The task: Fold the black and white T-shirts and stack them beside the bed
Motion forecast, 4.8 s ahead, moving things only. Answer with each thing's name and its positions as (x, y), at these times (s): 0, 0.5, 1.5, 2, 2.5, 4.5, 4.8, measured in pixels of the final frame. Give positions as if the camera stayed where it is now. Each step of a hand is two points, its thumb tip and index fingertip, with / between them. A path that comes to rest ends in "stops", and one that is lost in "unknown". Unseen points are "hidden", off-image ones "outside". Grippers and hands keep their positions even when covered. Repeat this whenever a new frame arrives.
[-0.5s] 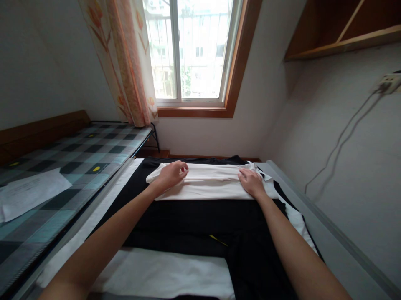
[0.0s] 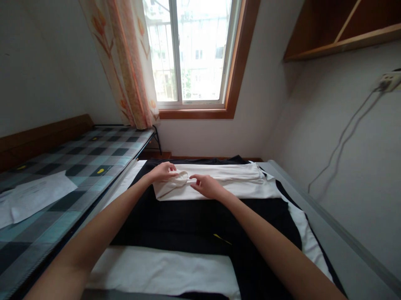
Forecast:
white T-shirt: (210, 176) (204, 181) (203, 181) (202, 182) (197, 180) (201, 181) (201, 181)
left hand: (179, 175)/(175, 173) (160, 164)/(164, 165) (146, 164)/(149, 164) (144, 163)/(142, 164) (145, 180)/(137, 179) unknown
right hand: (193, 183)/(191, 179) (166, 184)/(169, 176) (129, 196)/(129, 195) (134, 215)/(130, 208) (199, 189)/(195, 188) (225, 187)/(221, 188) (226, 187)/(221, 189)

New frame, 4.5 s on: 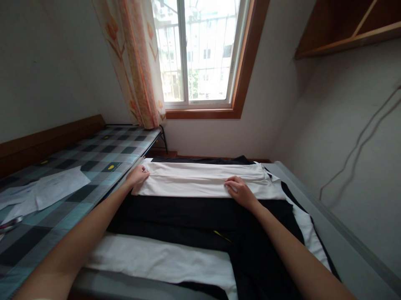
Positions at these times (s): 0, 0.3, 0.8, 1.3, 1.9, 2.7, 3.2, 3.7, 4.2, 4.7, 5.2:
white T-shirt: (204, 180) (204, 180) (205, 180) (206, 180) (216, 180) stops

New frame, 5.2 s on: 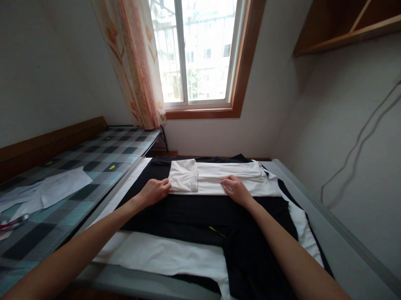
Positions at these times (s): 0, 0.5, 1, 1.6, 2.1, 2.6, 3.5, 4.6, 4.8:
left hand: (165, 190)/(167, 191) (162, 192)/(162, 192) (189, 175)/(190, 171) (203, 180)/(202, 170) (187, 176)/(185, 167) (201, 181)/(202, 172) unknown
right hand: (224, 185)/(220, 185) (224, 185)/(220, 186) (224, 185)/(220, 185) (224, 185)/(220, 185) (224, 185)/(220, 185) (225, 180)/(222, 173) (262, 173)/(270, 172) (254, 170)/(253, 169) (232, 161)/(233, 161)

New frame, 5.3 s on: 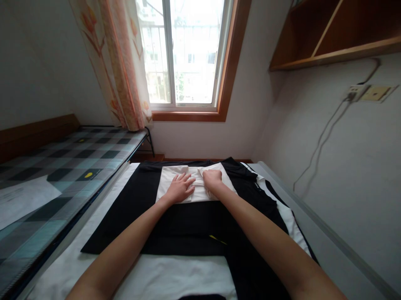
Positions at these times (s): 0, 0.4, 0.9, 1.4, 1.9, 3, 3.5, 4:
right hand: (207, 177)/(205, 178) (201, 174)/(200, 174) (205, 170)/(205, 170) (205, 168)/(206, 168) (206, 166)/(207, 167) (209, 177)/(207, 170) (210, 180)/(210, 173) (199, 167)/(199, 167)

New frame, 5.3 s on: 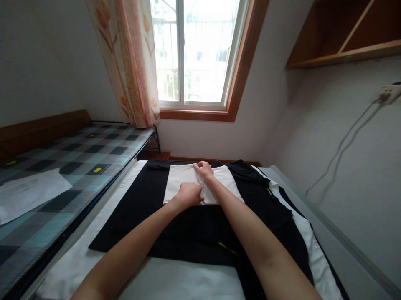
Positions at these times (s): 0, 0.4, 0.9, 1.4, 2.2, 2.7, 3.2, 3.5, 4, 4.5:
white T-shirt: (202, 183) (203, 183) (208, 185) (208, 184) (216, 185) (205, 187) stops
left hand: (200, 195)/(197, 195) (207, 193)/(199, 196) (209, 195)/(210, 183) (207, 188)/(206, 177) (205, 172)/(206, 172) (196, 180)/(199, 173) (200, 184)/(200, 174) (199, 185)/(198, 176) (199, 184)/(198, 174) (196, 172)/(196, 166)
right hand: (195, 165)/(196, 167) (197, 165)/(198, 166) (232, 173)/(232, 176) (226, 178)/(229, 180) (235, 164)/(231, 162) (208, 182)/(206, 172) (209, 184)/(207, 177) (205, 196)/(204, 179) (221, 194)/(210, 181) (212, 191)/(205, 183)

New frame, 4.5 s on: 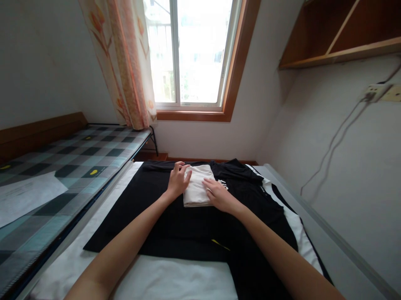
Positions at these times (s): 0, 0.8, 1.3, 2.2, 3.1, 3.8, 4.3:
white T-shirt: (199, 186) (200, 186) (202, 185) (216, 180) stops
left hand: (191, 172)/(191, 166) (184, 174)/(184, 168) (182, 171)/(183, 168) (198, 187)/(198, 183) (196, 189)/(199, 180) (195, 188)/(199, 184) (192, 183)/(196, 184)
right hand: (206, 190)/(200, 182) (211, 181)/(217, 187) (214, 188)/(216, 182) (231, 179)/(235, 167) (208, 186)/(209, 175) (208, 188)/(209, 176) (211, 191)/(206, 177)

